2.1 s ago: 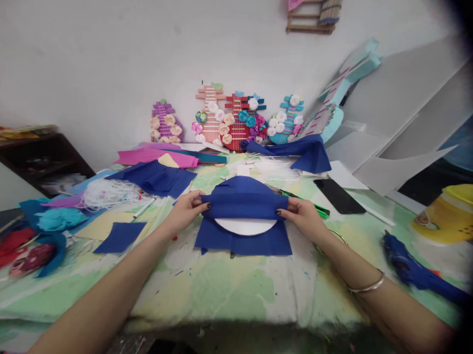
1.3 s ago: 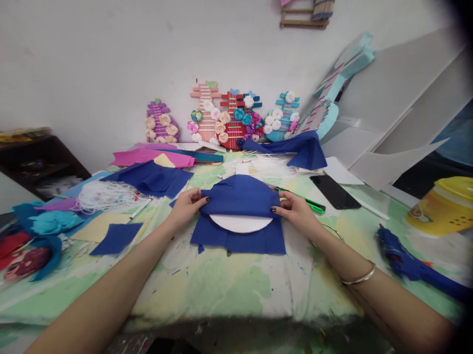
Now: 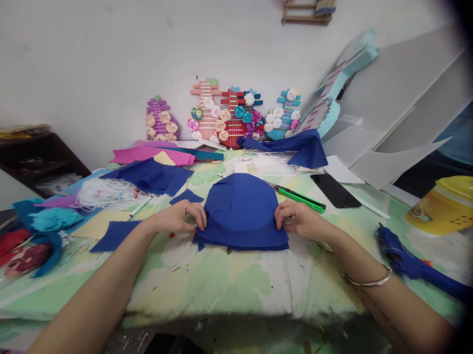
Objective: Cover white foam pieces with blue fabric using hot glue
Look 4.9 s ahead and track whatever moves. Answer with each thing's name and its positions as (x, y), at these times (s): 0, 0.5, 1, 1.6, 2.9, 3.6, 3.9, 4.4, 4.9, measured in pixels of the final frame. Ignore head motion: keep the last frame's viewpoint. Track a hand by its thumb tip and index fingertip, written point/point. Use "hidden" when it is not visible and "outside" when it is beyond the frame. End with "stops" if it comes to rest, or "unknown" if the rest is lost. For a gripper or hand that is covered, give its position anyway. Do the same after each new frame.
foam paddle shape covered in blue fabric: (242, 206) (241, 205) (241, 206) (242, 207) (244, 198) (235, 194) (229, 194) (227, 194) (230, 197)
green utility knife: (301, 198) (301, 198) (301, 198) (301, 198) (301, 198) (301, 198) (301, 198) (301, 198) (286, 192)
left hand: (198, 230)/(202, 233) (197, 231)/(201, 235) (199, 231)/(202, 233) (224, 220)/(228, 212) (248, 212)/(249, 206) (219, 201)/(226, 194) (213, 202)/(201, 206) (211, 202)/(209, 200) (206, 196)/(203, 195)
right hand: (284, 227)/(281, 233) (283, 229)/(282, 234) (288, 227)/(281, 234) (282, 222)/(279, 216) (268, 207)/(256, 202) (284, 201)/(272, 192) (262, 216)/(252, 203) (255, 211)/(248, 209) (294, 200)/(288, 198)

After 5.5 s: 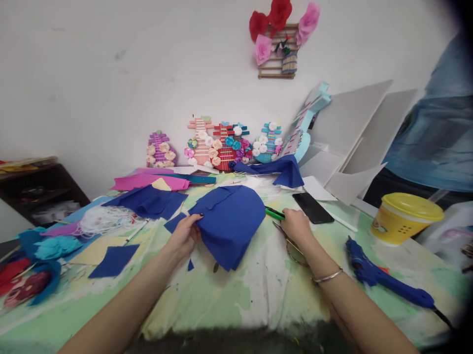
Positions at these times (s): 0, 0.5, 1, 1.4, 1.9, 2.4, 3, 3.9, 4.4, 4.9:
foam paddle shape covered in blue fabric: (230, 217) (219, 227) (223, 247) (227, 266) stops
green utility knife: (278, 215) (278, 216) (276, 220) (253, 204) stops
right hand: (288, 220)/(284, 220) (286, 223)/(281, 221) (276, 211)/(274, 215) (258, 219)/(258, 213) (254, 218)/(257, 207) (258, 218)/(257, 217) (258, 220)/(255, 213) (260, 225)/(253, 220) (260, 222)/(254, 218) (263, 217)/(257, 218)

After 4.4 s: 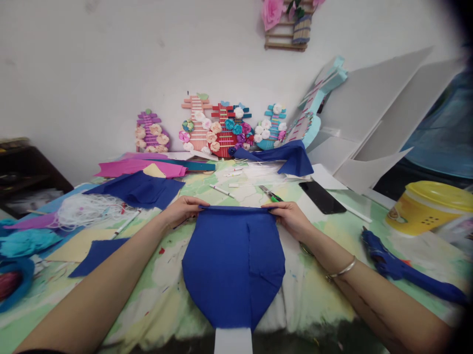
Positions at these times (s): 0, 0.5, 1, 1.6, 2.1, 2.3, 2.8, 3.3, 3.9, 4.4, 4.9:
foam paddle shape covered in blue fabric: (234, 263) (234, 260) (234, 259) (235, 257) (235, 254) (234, 255) (234, 253) stops
left hand: (204, 210)/(208, 205) (202, 206)/(207, 206) (210, 210)/(210, 206) (208, 208)/(206, 205) (208, 205)/(207, 200) (208, 208)/(209, 205) (215, 201)/(213, 202) (215, 206)/(218, 200) (210, 204)/(219, 204) (218, 207)/(223, 206) (220, 207)/(232, 204)
right hand: (269, 213)/(262, 208) (273, 207)/(266, 208) (268, 212)/(267, 205) (267, 210)/(266, 206) (268, 208)/(266, 202) (269, 209)/(263, 203) (264, 204)/(262, 199) (262, 204)/(262, 204) (264, 203)/(256, 204) (255, 200)/(252, 197) (255, 201)/(253, 203)

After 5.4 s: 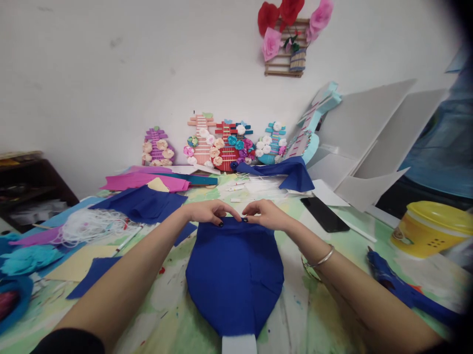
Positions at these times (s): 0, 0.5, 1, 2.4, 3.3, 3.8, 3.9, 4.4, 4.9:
left hand: (222, 226)/(241, 222) (220, 227)/(235, 221) (226, 224)/(236, 210) (227, 216)/(230, 217) (210, 210)/(211, 212) (222, 213)/(223, 213) (221, 214)/(222, 214) (211, 209)/(213, 209) (222, 210)/(219, 208)
right hand: (246, 220)/(243, 218) (256, 217)/(253, 220) (249, 217)/(248, 221) (255, 216)/(252, 218) (243, 215)/(239, 218) (231, 217)/(226, 215) (230, 216)/(225, 219) (233, 214)/(229, 216) (249, 213)/(247, 215)

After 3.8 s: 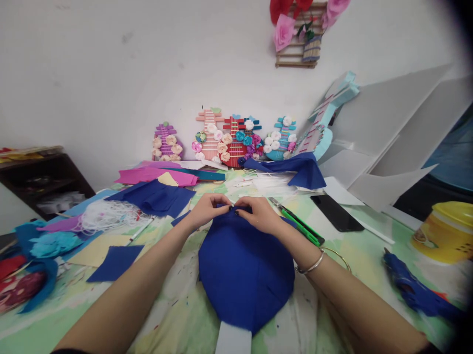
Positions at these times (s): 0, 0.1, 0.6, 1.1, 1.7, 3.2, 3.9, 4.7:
foam paddle shape covered in blue fabric: (245, 266) (246, 266) (247, 262) (244, 261) (242, 259) (239, 255) (238, 251) (237, 251)
left hand: (231, 208)/(231, 208) (230, 208)/(230, 208) (220, 204)/(221, 204) (231, 205)/(228, 203) (229, 205)/(225, 203) (224, 206)/(220, 203) stops
right hand: (240, 212)/(235, 210) (238, 211)/(234, 214) (242, 209)/(237, 211) (257, 209)/(256, 211) (274, 214)/(271, 214) (272, 220)/(269, 211) (277, 211)/(275, 207) (277, 217)/(275, 212)

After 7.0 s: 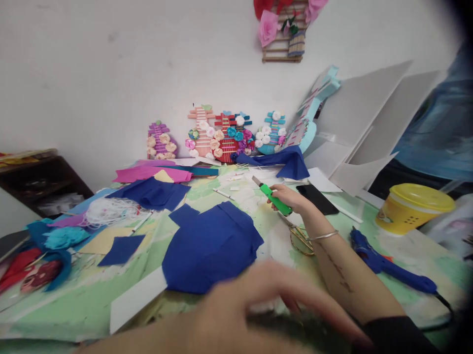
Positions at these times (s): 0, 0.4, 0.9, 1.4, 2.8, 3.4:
green utility knife: (273, 198) (258, 256) (272, 271) (270, 278) (277, 283) (286, 279)
left hand: (256, 285)/(277, 288) (203, 221)/(210, 220) (215, 246)/(223, 229) (222, 230)/(233, 226) (224, 237)/(248, 232) (261, 257)/(263, 253)
right hand: (270, 195)/(266, 195) (271, 280)/(257, 249) (282, 294)/(273, 279) (286, 305)/(272, 271) (292, 313)/(282, 281) (300, 305)/(288, 276)

